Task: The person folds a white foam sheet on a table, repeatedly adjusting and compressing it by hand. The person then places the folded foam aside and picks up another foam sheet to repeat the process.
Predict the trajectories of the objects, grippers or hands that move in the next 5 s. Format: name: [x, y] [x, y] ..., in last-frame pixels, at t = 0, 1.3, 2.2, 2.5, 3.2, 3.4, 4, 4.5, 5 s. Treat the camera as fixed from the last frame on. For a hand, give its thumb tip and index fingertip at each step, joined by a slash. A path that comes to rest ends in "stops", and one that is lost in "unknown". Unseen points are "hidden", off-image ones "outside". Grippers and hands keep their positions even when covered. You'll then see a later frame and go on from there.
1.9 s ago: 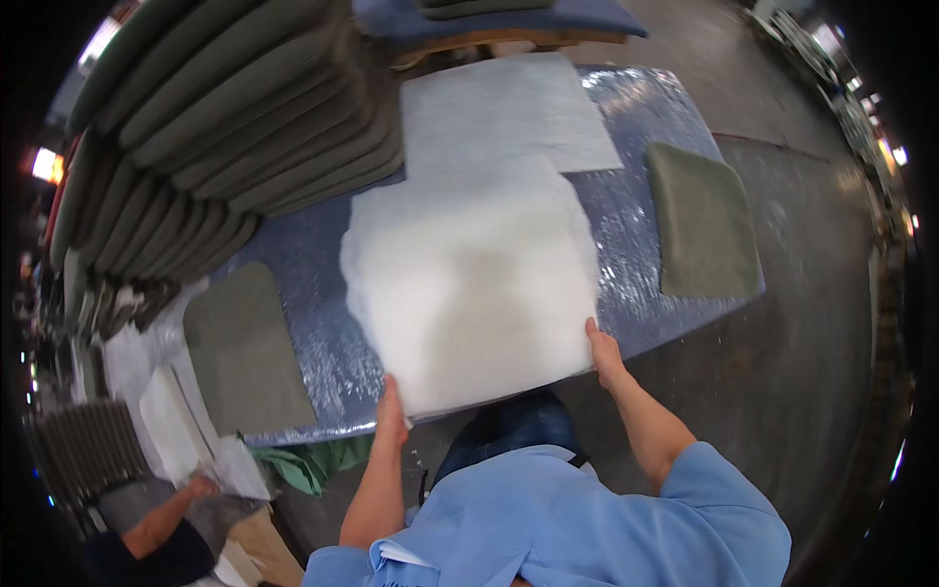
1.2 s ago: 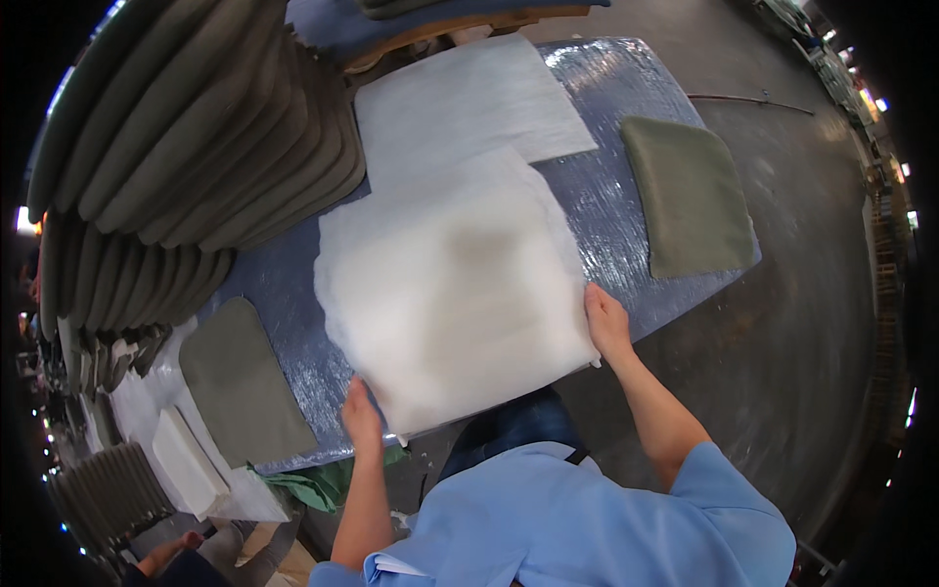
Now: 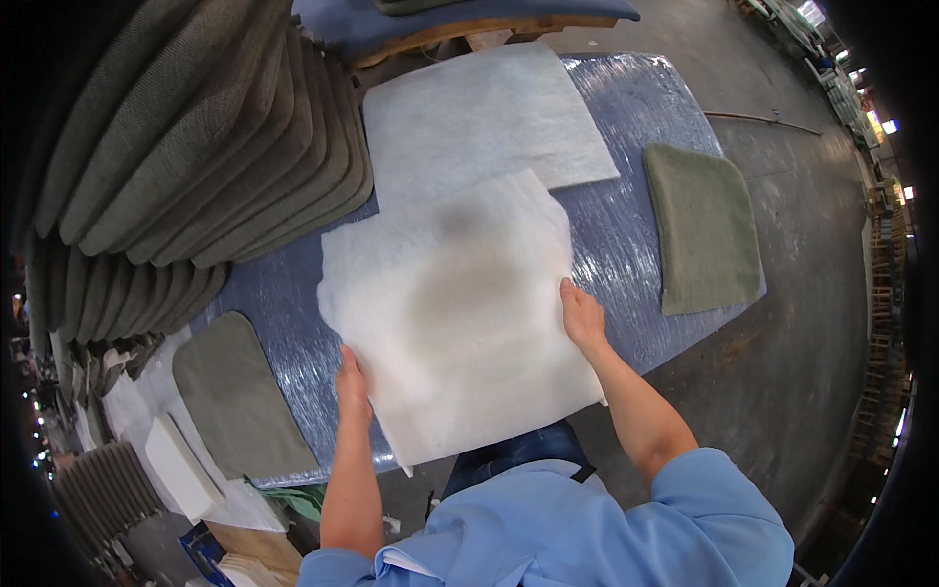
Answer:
left hand: [344, 346]/[362, 353] [343, 309]/[332, 328] [393, 263]/[389, 259] [366, 316]/[345, 313] [349, 286]/[354, 303] [352, 278]/[363, 291] [340, 313]/[363, 325] [378, 409]/[395, 419] [375, 437]/[398, 437]
right hand: [562, 279]/[562, 297] [555, 247]/[572, 243] [485, 234]/[493, 218] [540, 248]/[556, 233] [528, 217]/[544, 244] [528, 200]/[541, 230] [543, 226]/[552, 246] [577, 283]/[570, 300] [598, 323]/[591, 337]

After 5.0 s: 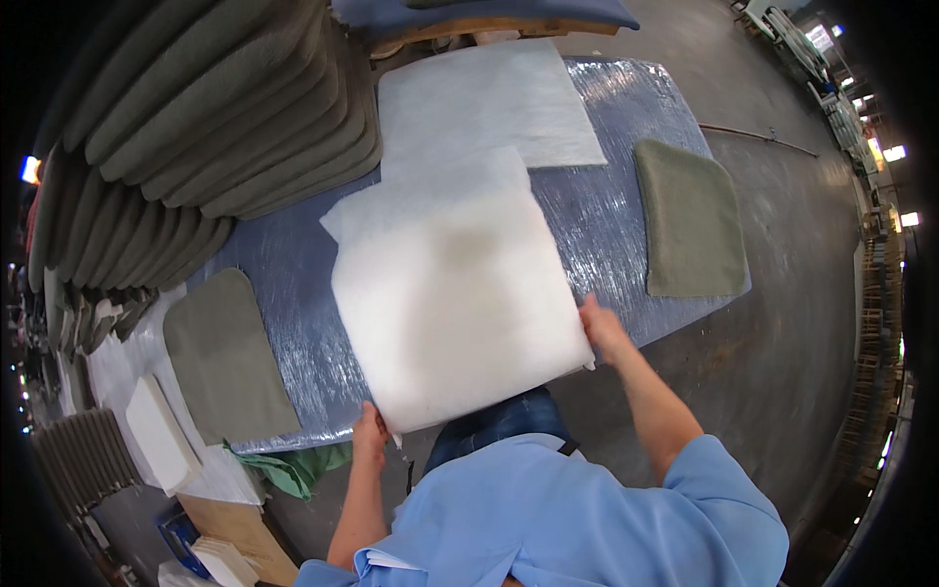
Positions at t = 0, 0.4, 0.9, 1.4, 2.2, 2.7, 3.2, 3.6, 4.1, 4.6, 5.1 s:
white foam pad wrapped in batting: [456, 291] [452, 292] [453, 286] [450, 280] [456, 275] [514, 228] [508, 248] [470, 356] [454, 394] [465, 335] [446, 368]
left hand: [360, 399]/[383, 403] [358, 384]/[356, 395] [344, 286]/[343, 305] [344, 262]/[334, 281] [337, 254]/[347, 277] [312, 165]/[335, 190] [286, 256]/[261, 251] [413, 375]/[355, 361] [406, 406]/[349, 400] [418, 391]/[364, 368] [445, 377]/[358, 390]
right hand: [584, 296]/[577, 313] [576, 274]/[578, 289] [528, 216]/[535, 248] [528, 190]/[528, 213] [556, 187]/[537, 217] [678, 277]/[653, 242] [638, 340]/[628, 296] [608, 438]/[593, 388] [515, 373]/[496, 379] [427, 283]/[408, 301] [431, 344]/[425, 340]

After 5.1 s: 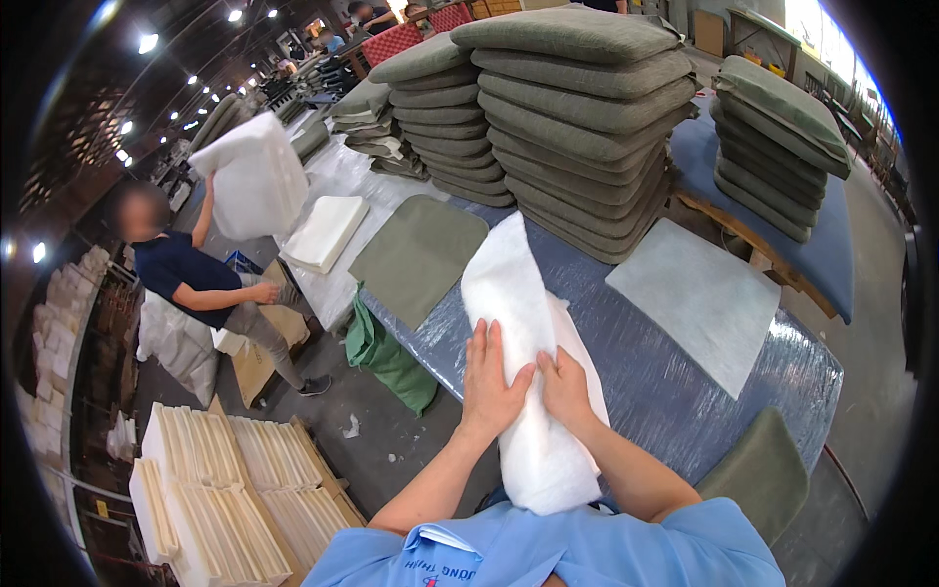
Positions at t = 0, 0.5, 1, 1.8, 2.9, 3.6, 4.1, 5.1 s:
left hand: [528, 368]/[491, 323] [511, 356]/[467, 312] [523, 357]/[475, 310] [519, 364]/[474, 317] [477, 313]/[453, 308] [511, 296]/[474, 262] [499, 261]/[503, 257] [490, 283]/[487, 265]
right hand: [541, 352]/[540, 353] [524, 356]/[536, 365] [538, 343]/[550, 358] [534, 340]/[540, 358] [510, 310]/[521, 327] [514, 268]/[528, 282] [533, 279]/[543, 286] [570, 328]/[577, 328]

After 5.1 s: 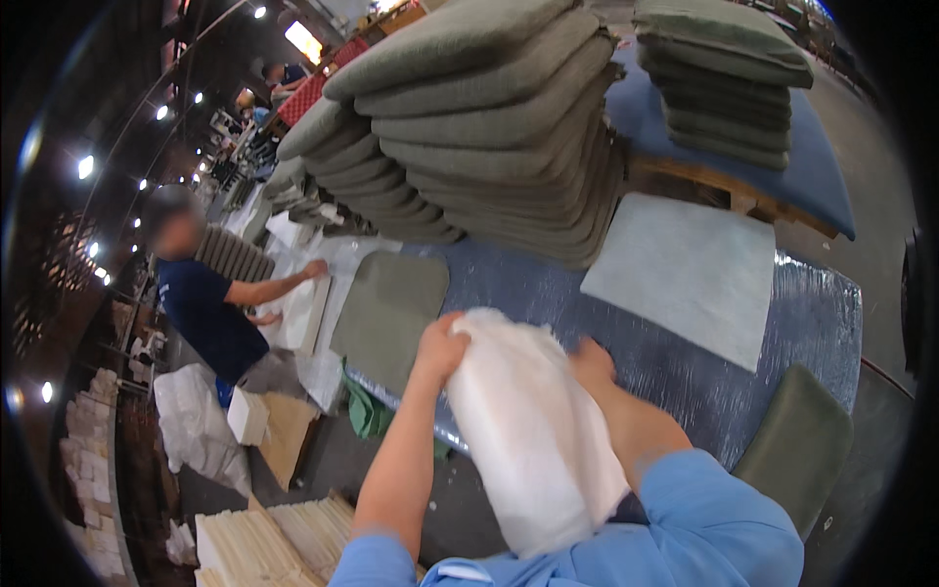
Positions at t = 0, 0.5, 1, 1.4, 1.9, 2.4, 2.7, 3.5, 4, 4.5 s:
left hand: [464, 339]/[460, 317] [484, 321]/[486, 300] [490, 313]/[498, 315] [476, 291]/[478, 306] [482, 300]/[481, 308] [485, 314]/[473, 315] [492, 309]/[482, 313] [471, 355]/[436, 333] [494, 362]/[439, 333] [509, 404]/[453, 365]
right hand: [571, 351]/[579, 347] [498, 304]/[508, 308] [544, 329]/[548, 340] [494, 327]/[502, 343] [575, 344]/[580, 346] [486, 357]/[500, 360] [553, 353]/[562, 362] [493, 357]/[506, 365] [526, 368]/[535, 371] [556, 376]/[562, 386]

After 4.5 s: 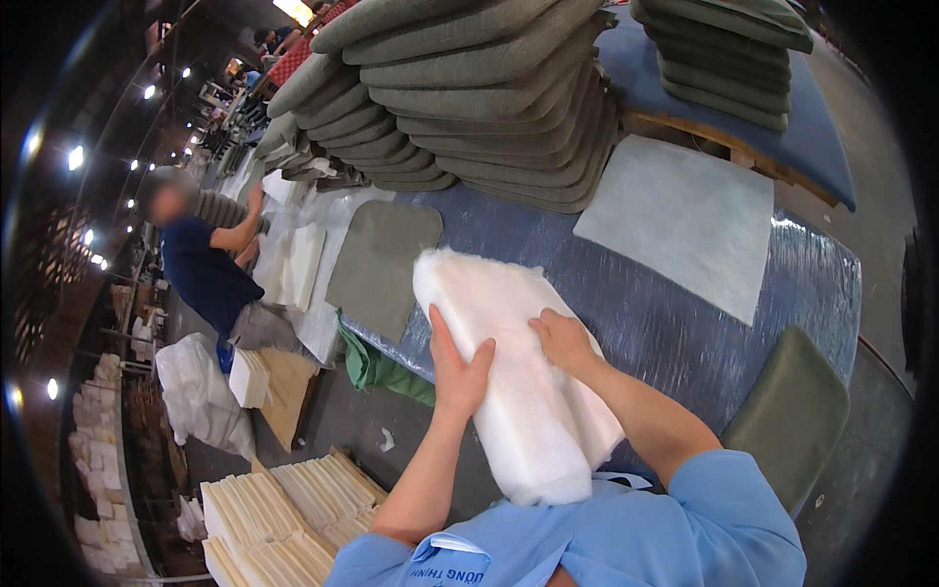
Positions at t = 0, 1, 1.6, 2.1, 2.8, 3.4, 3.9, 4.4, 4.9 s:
white foam pad wrapped in batting: [514, 374] [518, 383] [521, 377] [536, 369] [517, 374] [527, 376] [523, 389] [525, 375] [522, 387]
left hand: [490, 345]/[433, 309] [512, 404]/[456, 362] [520, 389]/[460, 345] [540, 367]/[473, 324] [539, 417]/[478, 372] [537, 424]/[474, 381] [530, 427]/[462, 389] [543, 444]/[501, 408] [528, 452]/[482, 420]
right hand: [537, 320]/[544, 330] [557, 357]/[566, 364] [564, 349]/[572, 344] [559, 385]/[567, 393] [545, 374]/[553, 380] [537, 367]/[538, 363] [563, 447]/[571, 433] [569, 393]/[565, 385] [515, 435]/[531, 430]

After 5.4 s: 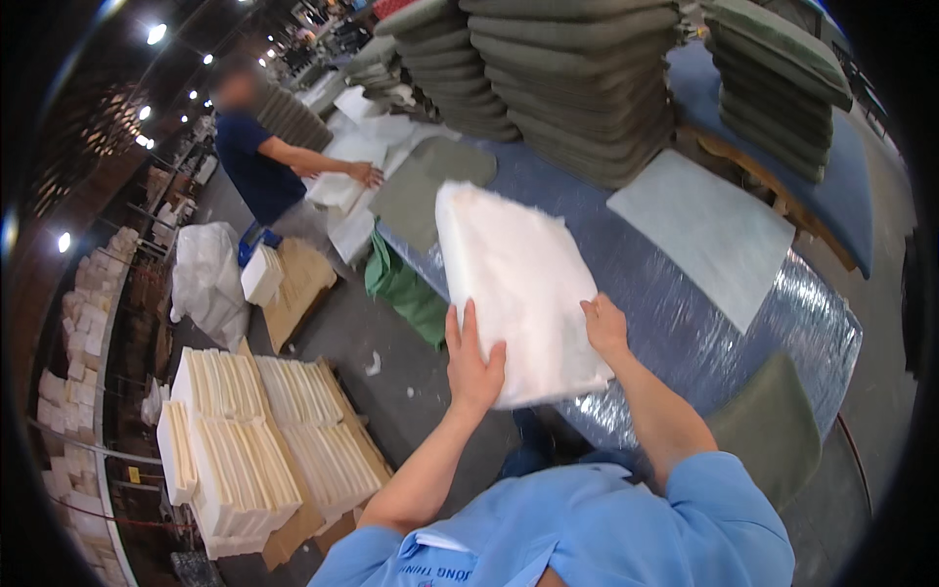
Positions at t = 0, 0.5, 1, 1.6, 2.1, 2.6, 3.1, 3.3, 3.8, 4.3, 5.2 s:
white foam pad wrapped in batting: [518, 296] [522, 292] [519, 290] [524, 291] [532, 280] stops
left hand: [498, 337]/[467, 294] [511, 340]/[481, 297] [504, 341]/[476, 301] [510, 340]/[481, 298] [526, 330]/[498, 283] [528, 373]/[508, 324] [538, 363]/[512, 318] [529, 362]/[507, 317] [512, 345]/[497, 307] [516, 349]/[497, 311] [523, 351]/[515, 315]
right hand: [579, 300]/[584, 308] [531, 353]/[537, 353] [516, 393]/[519, 379] [534, 347]/[537, 342] [535, 384]/[541, 373] [570, 354]/[573, 345] [558, 363]/[561, 358] [606, 353]/[609, 347] [590, 361]/[589, 358] [569, 382]/[576, 364] [588, 294]/[588, 282]

